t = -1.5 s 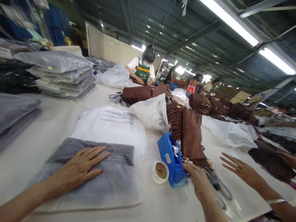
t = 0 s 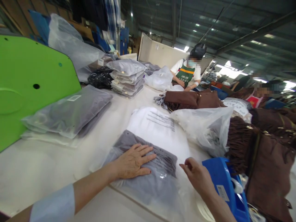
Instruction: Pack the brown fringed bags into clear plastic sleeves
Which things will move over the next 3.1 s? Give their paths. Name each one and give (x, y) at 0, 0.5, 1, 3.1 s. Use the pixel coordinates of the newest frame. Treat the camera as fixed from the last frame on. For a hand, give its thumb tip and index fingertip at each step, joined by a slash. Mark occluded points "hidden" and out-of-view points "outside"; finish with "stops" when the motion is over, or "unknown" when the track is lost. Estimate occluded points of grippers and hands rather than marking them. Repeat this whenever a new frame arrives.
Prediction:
brown fringed bag packed in a plastic sleeve: (144, 173) (141, 166) (140, 166) (128, 166)
left hand: (149, 172)/(155, 156) (121, 158)/(120, 136) (115, 146)/(111, 154) (114, 147)/(114, 151)
right hand: (178, 166)/(181, 169) (145, 188)/(153, 170) (144, 188)/(152, 170) (121, 155)/(124, 162)

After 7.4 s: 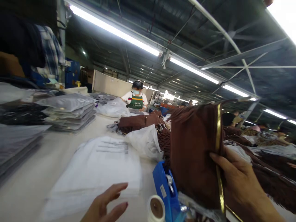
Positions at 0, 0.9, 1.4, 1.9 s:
brown fringed bag with gold trim: (195, 154) outside outside outside
left hand: (124, 199)/(129, 177) outside outside outside
right hand: (209, 153)/(203, 144) outside unknown

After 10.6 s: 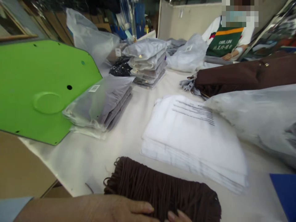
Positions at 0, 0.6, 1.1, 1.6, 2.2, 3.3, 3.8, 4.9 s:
brown fringed bag with gold trim: hidden (172, 201) (173, 194) stops
clear plastic sleeve with printed text: (194, 134) (194, 134) (194, 134) (190, 130) (191, 131) (195, 138) (192, 144) (190, 139)

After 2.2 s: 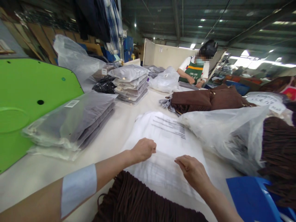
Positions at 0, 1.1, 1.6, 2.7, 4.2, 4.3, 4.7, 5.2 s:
clear plastic sleeve with printed text: (164, 145) (165, 151) (162, 156) (160, 152) (164, 163) (164, 164) (161, 165) (160, 164)
left hand: (153, 151)/(151, 154) (134, 151)/(138, 154) (122, 147)/(119, 147) (123, 165)/(121, 170) (114, 163)/(113, 173) (114, 167)/(113, 177) (106, 175)/(107, 186) (108, 178)/(107, 173)
right hand: (175, 162)/(175, 164) (201, 177)/(197, 181) (209, 193)/(209, 186) (209, 206)/(211, 202) outside outside outside outside

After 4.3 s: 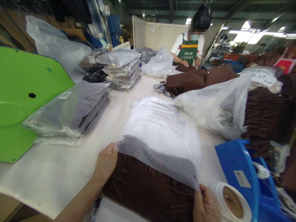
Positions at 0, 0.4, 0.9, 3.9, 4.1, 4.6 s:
clear plastic sleeve with printed text: (160, 139) (158, 139) (157, 140) (157, 134) stops
small clear packet of metal hardware: hidden hidden hidden (246, 117) (244, 140) (154, 221)
left hand: (117, 145)/(117, 154) (111, 151)/(113, 160) (112, 154)/(111, 151) (199, 154)/(193, 138) (237, 141)/(210, 124) (144, 208)/(145, 191)
right hand: (196, 187)/(193, 187) (197, 182)/(196, 182) (195, 183)/(198, 179) (260, 118)/(244, 124) (272, 149)/(252, 151) outside/(179, 216)

